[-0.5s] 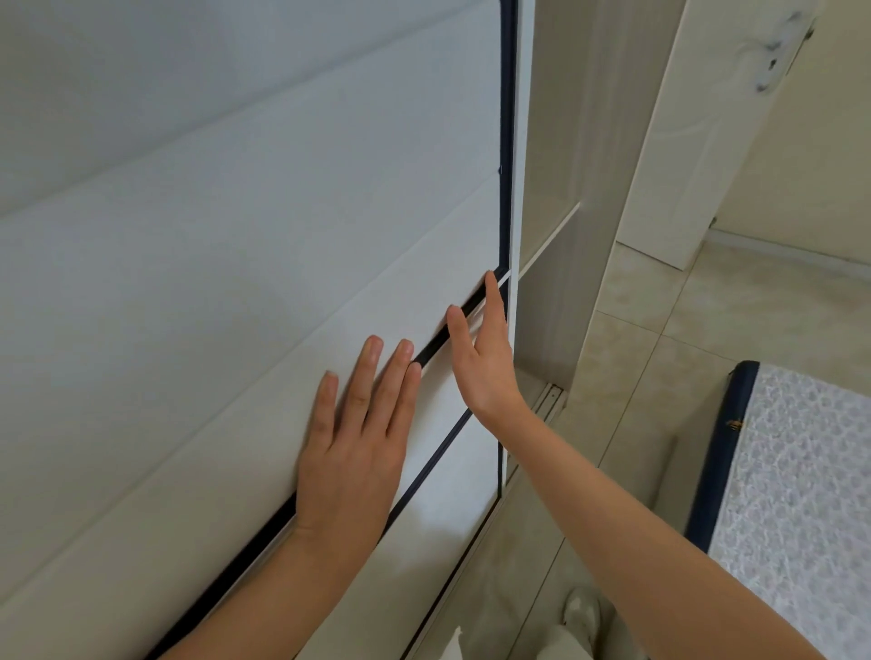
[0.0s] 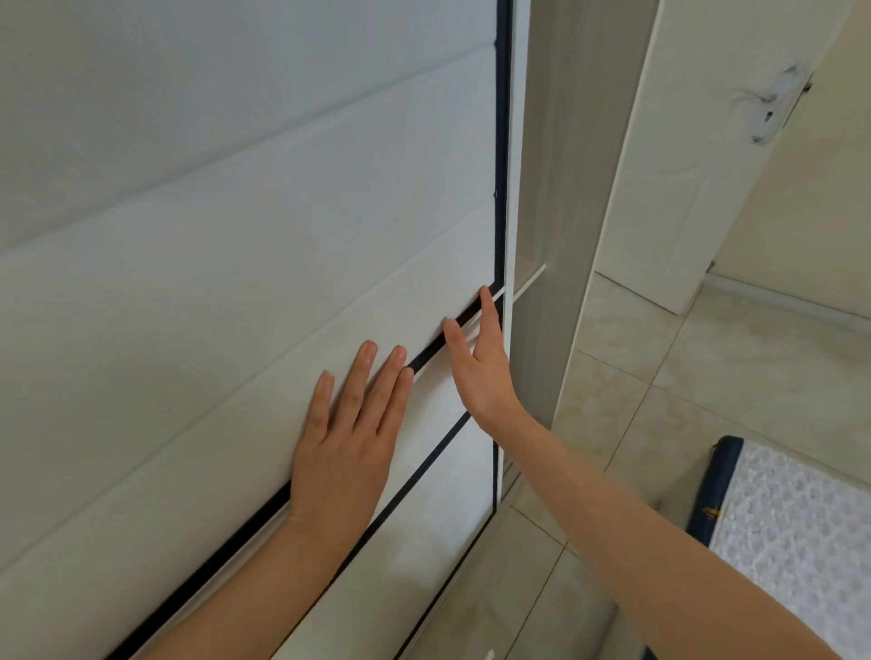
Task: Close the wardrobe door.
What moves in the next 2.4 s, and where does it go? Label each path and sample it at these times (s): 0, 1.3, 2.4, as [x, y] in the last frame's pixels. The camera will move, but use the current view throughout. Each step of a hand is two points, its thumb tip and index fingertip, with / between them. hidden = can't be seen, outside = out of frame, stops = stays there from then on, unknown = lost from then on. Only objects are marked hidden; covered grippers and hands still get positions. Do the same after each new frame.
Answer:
white sliding wardrobe door with black trim: [279, 316] [466, 183] [447, 199]
left hand: [361, 420]/[391, 353] [520, 266]/[533, 228] [557, 252]/[559, 230]
right hand: [448, 317]/[486, 283] [580, 187]/[589, 181] [588, 222]/[597, 195]

